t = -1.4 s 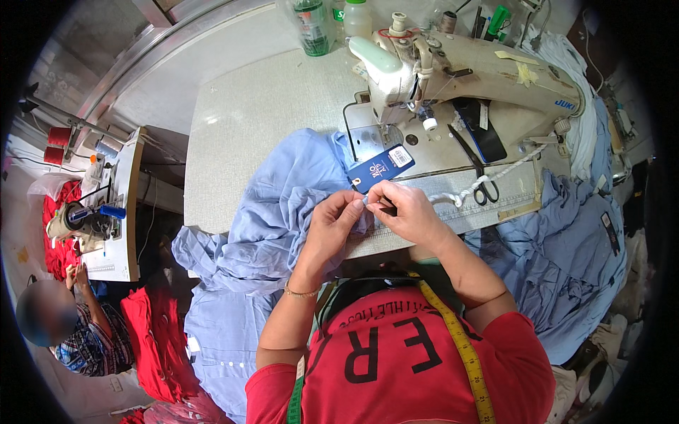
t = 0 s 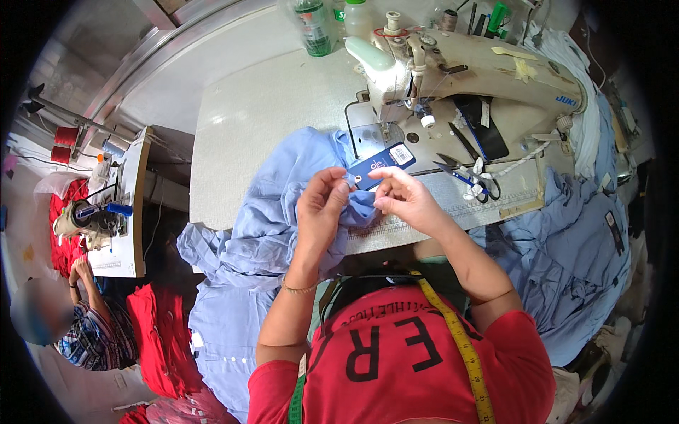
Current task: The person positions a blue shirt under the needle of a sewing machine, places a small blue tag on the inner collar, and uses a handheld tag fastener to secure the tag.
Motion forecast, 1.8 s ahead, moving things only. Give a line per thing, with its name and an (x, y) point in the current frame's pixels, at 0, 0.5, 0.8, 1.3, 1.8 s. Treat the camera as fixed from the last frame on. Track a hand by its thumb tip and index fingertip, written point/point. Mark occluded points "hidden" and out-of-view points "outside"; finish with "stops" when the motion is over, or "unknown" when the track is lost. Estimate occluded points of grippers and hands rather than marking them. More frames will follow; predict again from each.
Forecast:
light blue shirt with hang tag: (289, 207) (292, 207) (297, 209) (123, 190) (289, 138)
left hand: (346, 186)/(344, 172) (306, 203)/(288, 176) (296, 251)/(264, 211) (89, 180)/(74, 139) (310, 149)/(316, 136)
right hand: (378, 202)/(370, 178) (380, 199)/(375, 186) (378, 186)/(375, 179) (221, 214)/(215, 211) (374, 209)/(368, 195)

